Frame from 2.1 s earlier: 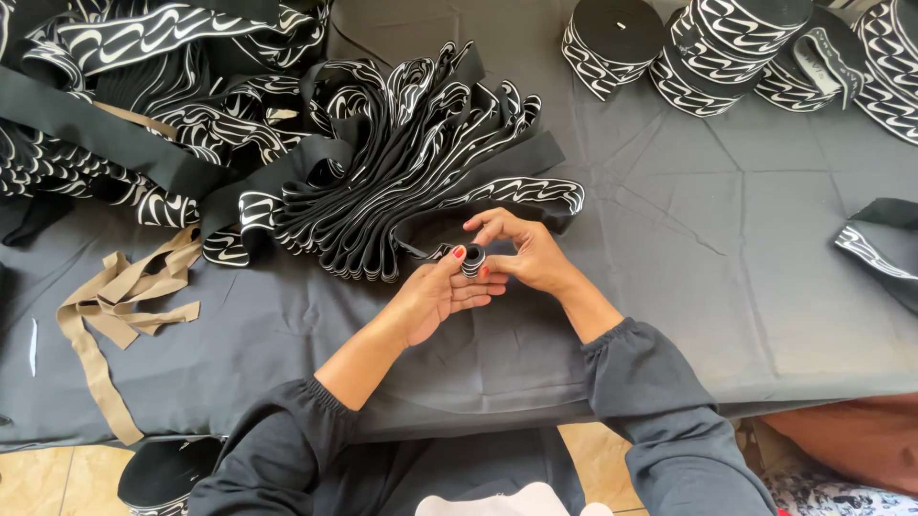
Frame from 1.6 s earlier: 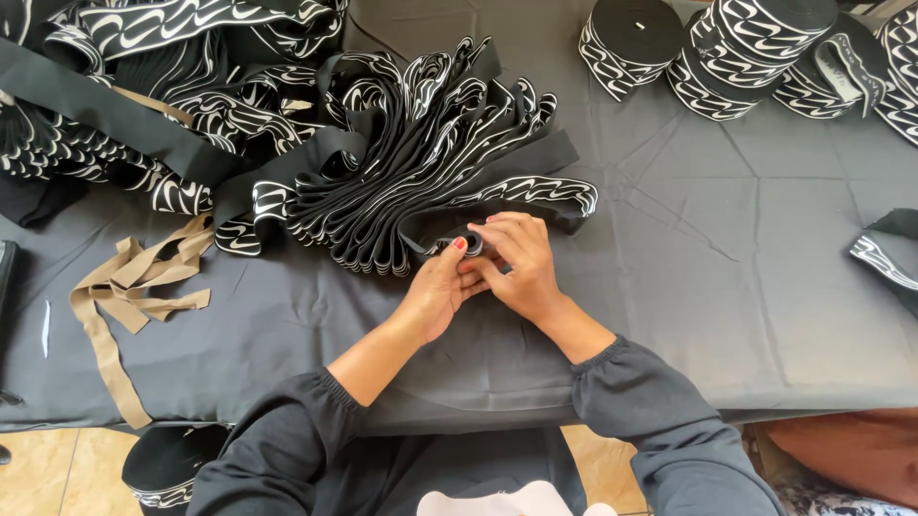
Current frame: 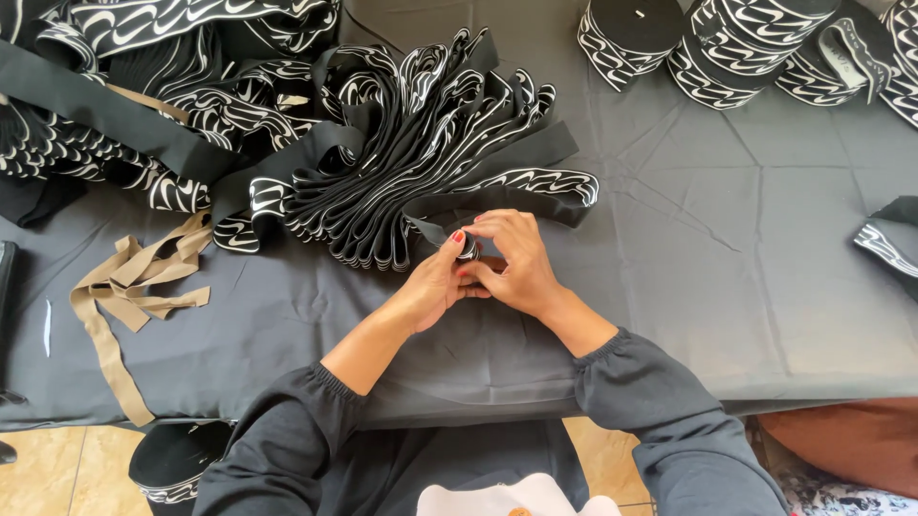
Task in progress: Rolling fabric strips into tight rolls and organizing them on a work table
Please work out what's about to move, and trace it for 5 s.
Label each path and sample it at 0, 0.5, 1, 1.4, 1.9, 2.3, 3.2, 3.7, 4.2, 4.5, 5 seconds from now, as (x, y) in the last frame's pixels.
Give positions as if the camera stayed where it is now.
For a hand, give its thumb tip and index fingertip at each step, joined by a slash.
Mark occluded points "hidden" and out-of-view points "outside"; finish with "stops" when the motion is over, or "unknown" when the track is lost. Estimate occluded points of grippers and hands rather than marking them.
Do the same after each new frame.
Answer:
black and white patterned elastic strip roll: (469, 248) (491, 206) (482, 224) (474, 236) (470, 234) (464, 235) (474, 232) (465, 262) (471, 264) (468, 263) (474, 267)
left hand: (460, 231)/(485, 249) (470, 243)/(470, 215) (463, 246)/(467, 219) (465, 237)/(464, 217) (474, 246)/(464, 219) (468, 248)/(457, 222) (479, 250)/(471, 217) (476, 279)/(468, 253) (482, 280)/(472, 257) (475, 280)/(468, 255) (480, 287)/(468, 264)
right hand: (455, 262)/(468, 232) (490, 210)/(505, 196) (472, 236)/(479, 215) (466, 246)/(472, 223) (474, 239)/(474, 222) (464, 249)/(475, 236) (473, 242)/(474, 226) (488, 247)/(485, 244) (504, 300)/(489, 232) (474, 289)/(473, 228) (475, 281)/(491, 264)

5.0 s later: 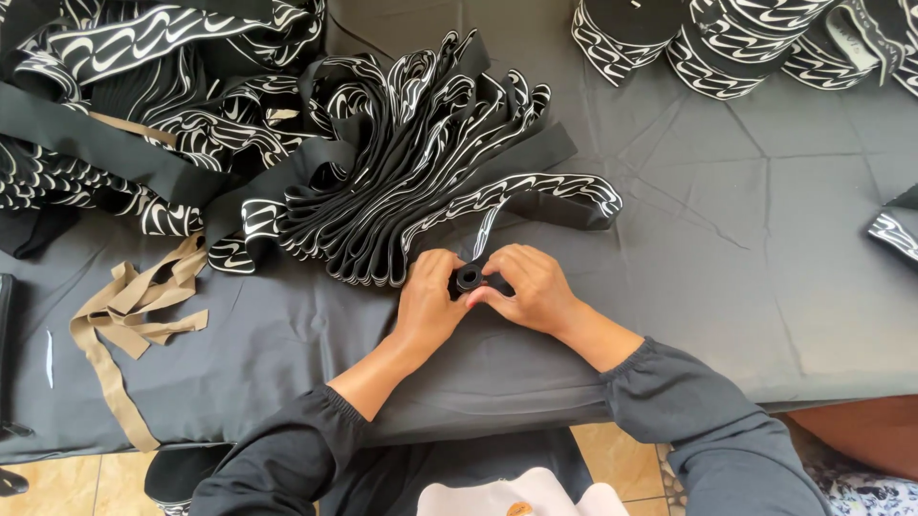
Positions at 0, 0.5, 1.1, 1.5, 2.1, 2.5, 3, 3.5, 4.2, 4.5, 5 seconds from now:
black and white patterned elastic strip roll: (468, 278) (473, 270) (464, 268) (469, 266) (466, 262) (468, 262) (449, 269) (459, 263) (464, 262) (458, 261) (467, 262)
left hand: (475, 297)/(461, 275) (470, 289)/(471, 261) (470, 286)/(453, 267) (474, 287)/(464, 258) (469, 281)/(453, 262) (466, 282)/(460, 253) (466, 281)/(456, 262) (469, 281)/(455, 262) (463, 282)/(462, 253) (464, 281)/(451, 262) (463, 285)/(456, 256)
right hand: (468, 293)/(484, 275) (472, 278)/(474, 256) (477, 267)/(479, 261) (468, 279)/(473, 259) (458, 277)/(472, 250) (466, 272)/(464, 248) (459, 318)/(444, 250) (470, 281)/(479, 252) (464, 274)/(464, 248) (472, 268)/(476, 247) (465, 275)/(469, 250)

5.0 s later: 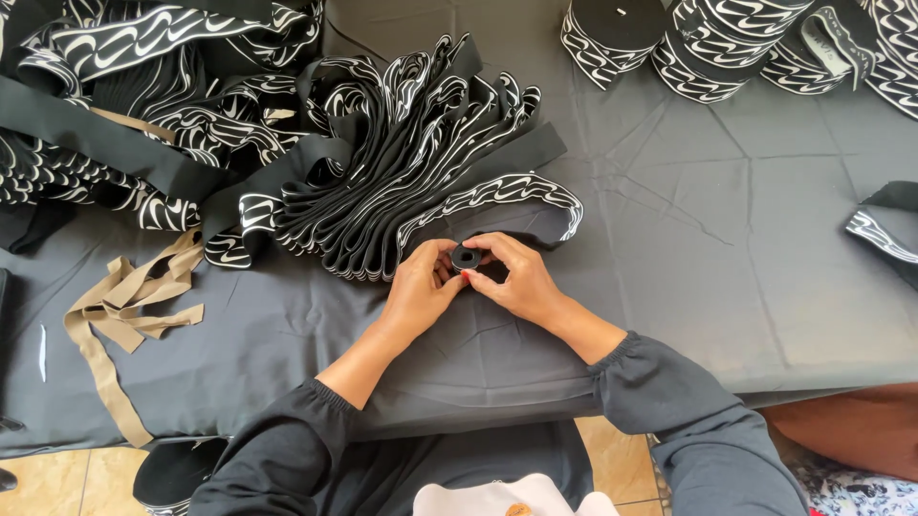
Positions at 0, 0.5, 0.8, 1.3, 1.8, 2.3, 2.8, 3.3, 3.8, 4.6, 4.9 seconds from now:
right hand: (464, 271)/(467, 246) (461, 269)/(474, 242) (463, 269)/(474, 241) (467, 264)/(478, 243) (467, 262)/(473, 246) (463, 262)/(474, 241) (473, 256)/(464, 238) (462, 298)/(447, 246) (464, 281)/(459, 242) (465, 270)/(475, 240) (465, 278)/(481, 249)

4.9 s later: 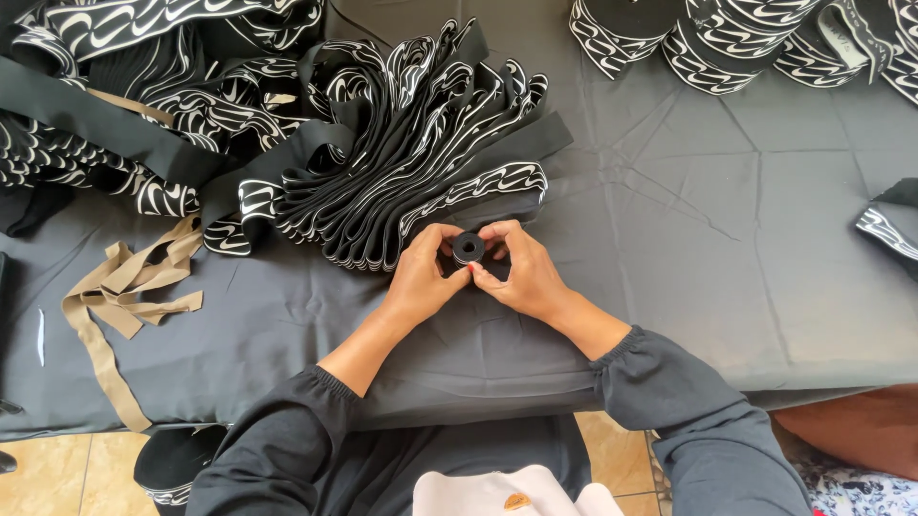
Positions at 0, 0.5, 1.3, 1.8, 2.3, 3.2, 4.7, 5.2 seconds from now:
right hand: (470, 265)/(487, 236) (452, 287)/(459, 218) (463, 265)/(479, 233) (471, 266)/(471, 236) (463, 269)/(481, 236) (458, 294)/(455, 224) (463, 268)/(475, 233) (471, 258)/(480, 233)

